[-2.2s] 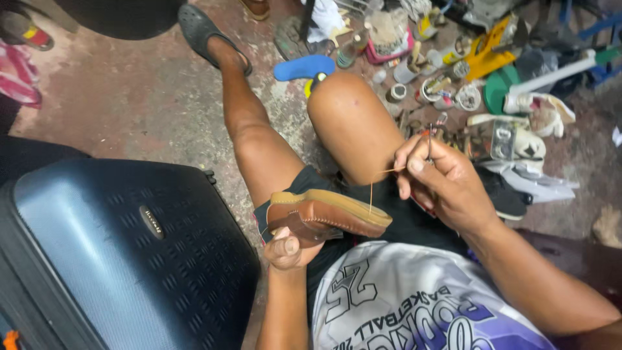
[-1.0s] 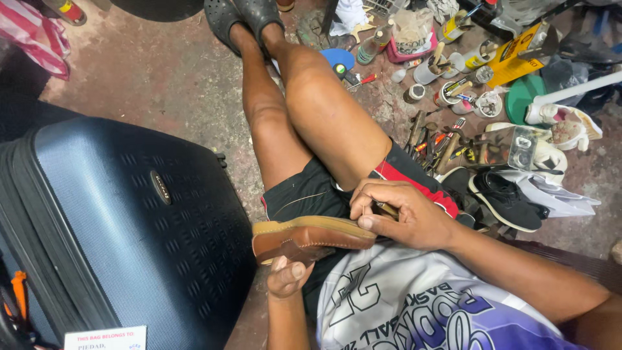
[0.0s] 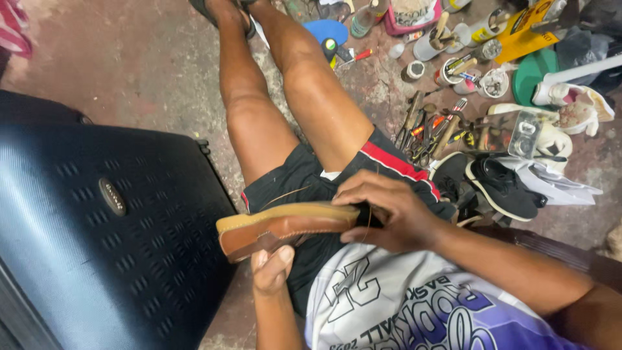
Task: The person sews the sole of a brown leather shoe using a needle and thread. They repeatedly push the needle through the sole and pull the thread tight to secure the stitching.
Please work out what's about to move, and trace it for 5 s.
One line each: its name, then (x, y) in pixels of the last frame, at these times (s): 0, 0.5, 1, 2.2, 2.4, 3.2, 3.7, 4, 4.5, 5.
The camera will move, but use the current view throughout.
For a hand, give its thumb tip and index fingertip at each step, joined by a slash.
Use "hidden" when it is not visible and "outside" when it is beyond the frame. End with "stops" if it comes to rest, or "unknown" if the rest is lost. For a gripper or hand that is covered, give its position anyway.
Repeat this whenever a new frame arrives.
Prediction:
brown leather loafer: (287, 228) (308, 225) (315, 214) (320, 165) (324, 159) (322, 161) (323, 159) (327, 154) (331, 154) (319, 173)
stitching awl needle: (377, 210) (401, 201) (443, 159) (396, 176) (398, 169) (390, 183) (388, 187) (389, 186) hidden hidden
tan sewing thread: (368, 220) (389, 212) (409, 185) (386, 177) (387, 167) (386, 171) (386, 166) (387, 161) (390, 159) (381, 172)
left hand: (285, 255)/(287, 221) (301, 253)/(304, 219) (319, 256)/(320, 207) (351, 190)/(349, 181) (359, 184)/(354, 175) (362, 190)/(365, 183) (360, 184)/(366, 176) (360, 179)/(368, 174) (359, 179)/(371, 175) (352, 198)/(359, 188)
right hand: (344, 241)/(337, 202) (369, 239)/(360, 198) (433, 154)/(425, 161) (366, 199)/(376, 163) (370, 190)/(377, 156) (413, 188)/(391, 175) (411, 191)/(389, 179) (407, 194)/(388, 180) (417, 216)/(392, 188) (408, 202)/(394, 187)

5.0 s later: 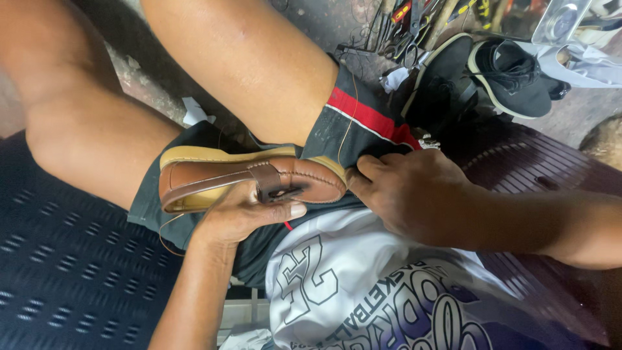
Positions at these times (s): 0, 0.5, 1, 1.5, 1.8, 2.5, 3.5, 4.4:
brown leather loafer: (253, 179) (255, 178) (260, 181) (258, 183) (254, 189) (250, 192) (246, 185) (248, 180)
tan sewing thread: (340, 156) (341, 157) (347, 162) (345, 161) (344, 160) (343, 160) (344, 151) (356, 178)
left hand: (302, 212)/(313, 180) (302, 217)/(318, 182) (298, 227)/(310, 183) (319, 201)/(330, 188) (329, 189)/(328, 186) (331, 188)/(326, 189) (324, 185)/(321, 185) (207, 229)/(200, 223)
right hand: (375, 202)/(357, 181) (385, 177)/(352, 165) (377, 175)/(354, 175) (384, 187)/(352, 178) (381, 188)/(356, 179) (373, 194)/(355, 183) (361, 186)/(343, 172) (360, 165)/(370, 163)

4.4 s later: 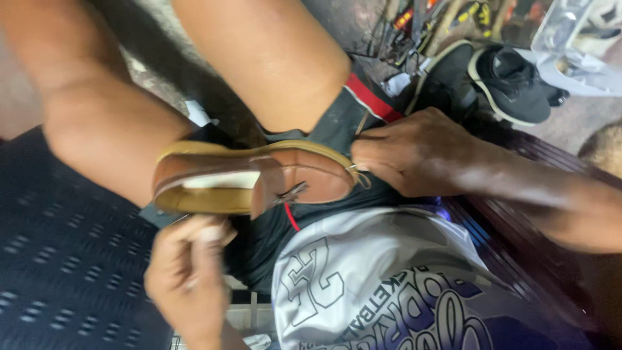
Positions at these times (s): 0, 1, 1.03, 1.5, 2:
brown leather loafer: (255, 178) (274, 167) (274, 168) (277, 164) (269, 165)
stitching awl needle: (362, 163) (391, 146) (391, 146) (396, 140) (367, 154)
tan sewing thread: (363, 177) (225, 210) (225, 211) (241, 212) (364, 169)
left hand: (215, 226)/(206, 220) (228, 223)/(188, 211) (234, 219)/(197, 207) (215, 237)/(215, 233) (244, 181)/(247, 170)
right hand: (366, 164)/(376, 162) (375, 161)/(366, 146) (376, 161)/(366, 146) (378, 158)/(364, 141) (375, 156)/(363, 151)

